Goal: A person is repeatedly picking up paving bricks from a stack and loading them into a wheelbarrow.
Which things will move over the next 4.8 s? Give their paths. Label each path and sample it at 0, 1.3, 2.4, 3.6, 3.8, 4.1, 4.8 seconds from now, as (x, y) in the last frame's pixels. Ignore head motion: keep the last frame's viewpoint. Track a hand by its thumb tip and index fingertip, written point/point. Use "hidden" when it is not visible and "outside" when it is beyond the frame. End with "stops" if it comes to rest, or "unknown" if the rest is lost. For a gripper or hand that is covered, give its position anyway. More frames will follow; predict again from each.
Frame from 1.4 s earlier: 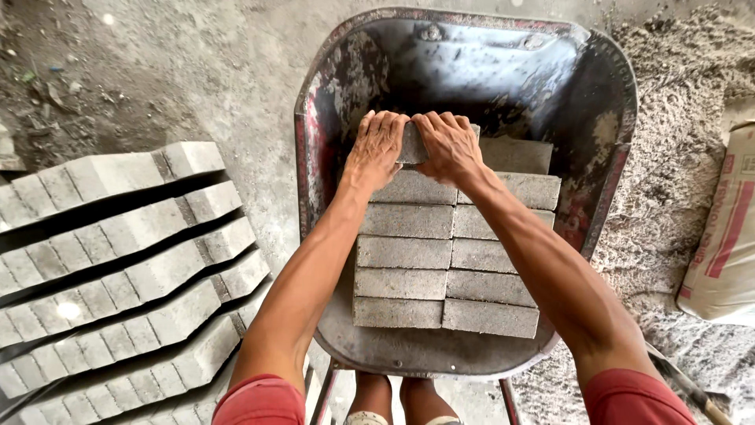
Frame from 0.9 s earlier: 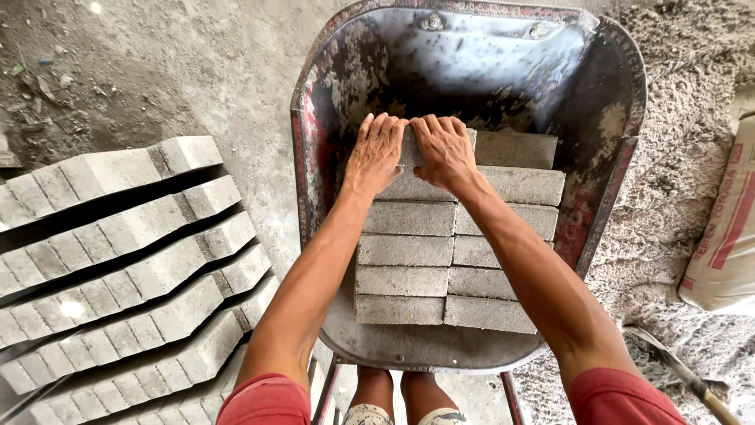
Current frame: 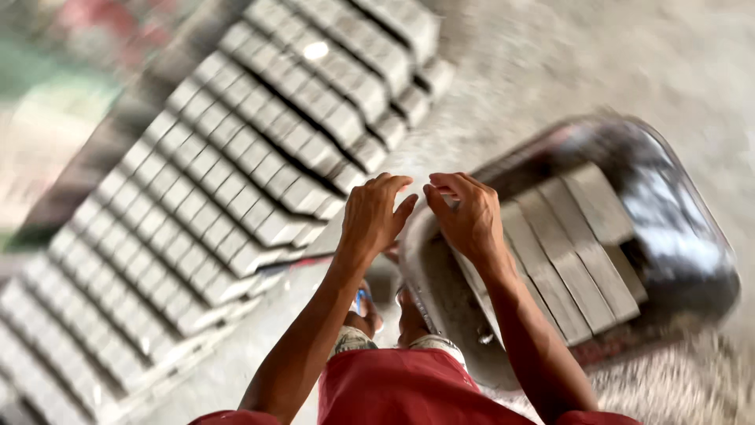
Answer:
gray concrete paving brick: hidden (9, 395) (9, 395) (7, 398) (16, 394) (13, 402) outside
left hand: (419, 196)/(410, 183) outside outside (24, 386)/outside (35, 378)/outside (34, 400)/outside outside
right hand: (426, 188)/(431, 183) outside outside (16, 402)/(8, 396) (28, 399)/(19, 391) (44, 404)/(36, 393) outside

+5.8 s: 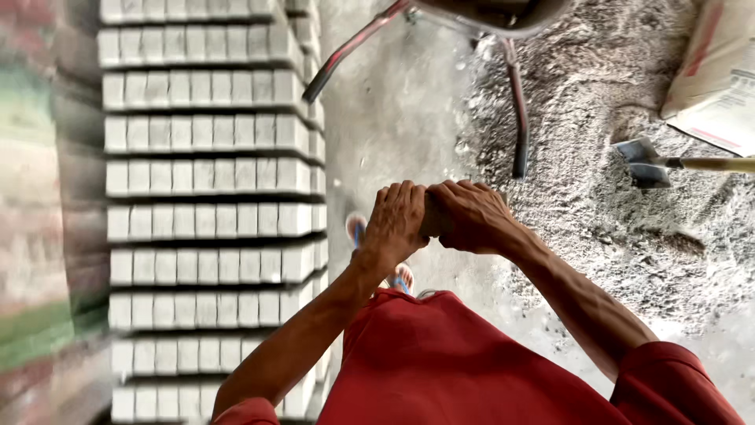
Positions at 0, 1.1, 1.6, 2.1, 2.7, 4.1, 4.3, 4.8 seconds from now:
gray concrete paving brick: (442, 215) outside outside outside outside hidden hidden hidden
left hand: (422, 240)/(420, 197) outside outside outside outside (338, 208)/(328, 214) (346, 272)/(348, 273) (326, 419)/(331, 410)
right hand: (445, 240)/(434, 198) outside outside outside outside (337, 206)/(328, 206) (327, 267)/(320, 270) (284, 417)/(284, 417)

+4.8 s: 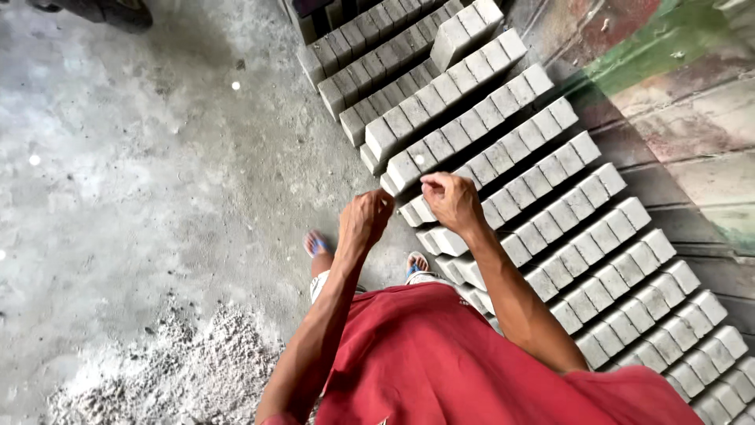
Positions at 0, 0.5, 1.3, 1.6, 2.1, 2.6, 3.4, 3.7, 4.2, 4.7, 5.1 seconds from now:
gray concrete paving brick: (451, 38) (451, 38) (451, 38) (451, 38) (451, 38) (451, 38) (384, 33) (375, 42) (370, 80) (384, 278) (426, 381)
left hand: (387, 204)/(386, 209) (315, 116)/(318, 101) (369, 19)/(369, 17) (389, 13)/(392, 12) (429, 40)/(424, 43) (468, 59)/(456, 16) (394, 16)/(384, 0) (350, 36)/(386, 11) (340, 65)/(392, 64) (378, 246)/(414, 277) (427, 346)/(454, 392)
right hand: (424, 186)/(422, 182) (346, 113)/(347, 106) (384, 16)/(392, 8) (398, 13)/(408, 8) (424, 54)/(433, 50) (439, 60)/(445, 58) (376, 55)/(401, 42) (360, 63)/(381, 41) (346, 64)/(390, 57) (369, 264)/(413, 285) (419, 371)/(455, 405)

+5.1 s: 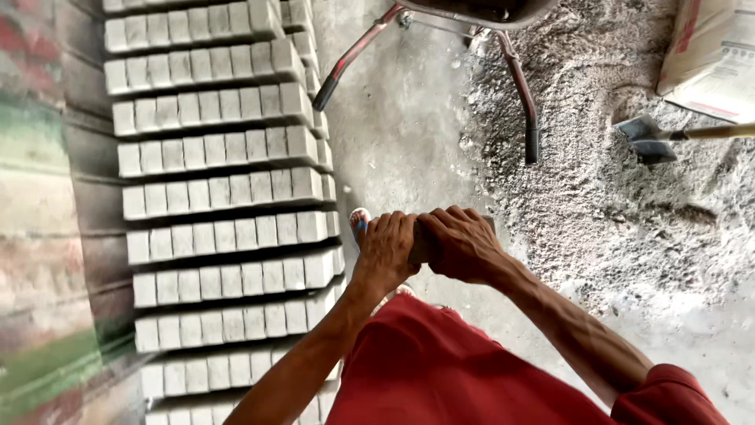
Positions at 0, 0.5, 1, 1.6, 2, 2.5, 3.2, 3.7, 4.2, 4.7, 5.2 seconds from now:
gray concrete paving brick: (431, 240) (433, 118) (464, 3) outside outside outside outside outside outside outside outside
left hand: (413, 265)/(413, 221) (414, 131)/(426, 87) (441, 21)/outside outside outside outside outside outside outside outside outside
right hand: (435, 265)/(421, 220) (431, 135)/(430, 84) outside outside outside outside outside outside outside outside outside

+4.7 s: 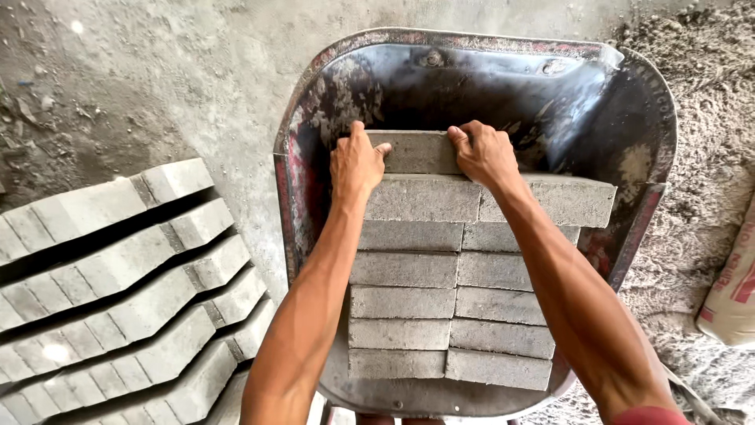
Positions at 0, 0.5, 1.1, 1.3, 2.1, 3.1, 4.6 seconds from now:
left hand: (389, 146)/(367, 136) (413, 153)/(393, 123) (425, 335)/(420, 328) (424, 422)/(422, 403) outside outside outside
right hand: (452, 129)/(457, 134) (468, 136)/(470, 124) (471, 351)/(472, 332) outside/(463, 424) outside outside outside

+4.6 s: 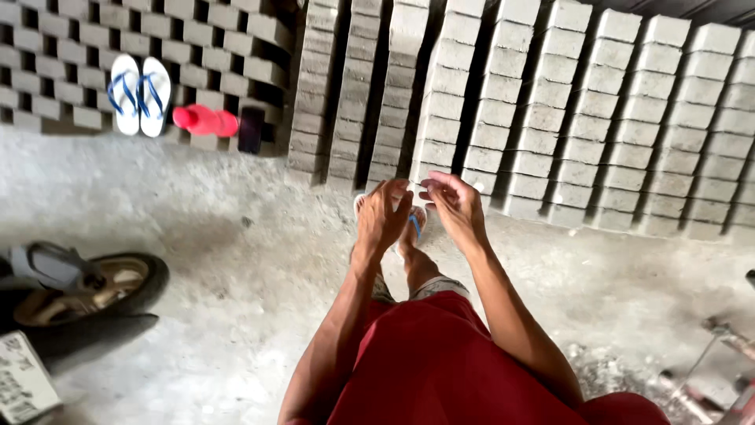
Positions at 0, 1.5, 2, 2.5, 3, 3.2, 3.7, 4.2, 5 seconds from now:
gray concrete paving brick: (407, 24) (406, 19) (405, 37) (415, 81) (441, 146) (443, 151) (447, 144) (445, 150) (480, 165)
left hand: (411, 193)/(406, 186) (433, 35)/(388, 10) (424, 51)/(383, 21) (404, 114)/(399, 47) (404, 164)/(421, 122) (405, 167)/(423, 125) (407, 119)/(403, 123) (410, 119)/(405, 131) (439, 104)/(429, 122)
right hand: (426, 186)/(427, 174) (429, 27)/(429, 37) (436, 47)/(422, 53) (422, 147)/(427, 77) (442, 177)/(442, 131) (443, 179)/(445, 136) (475, 151)/(496, 140) (491, 149)/(488, 154) (541, 179)/(526, 174)

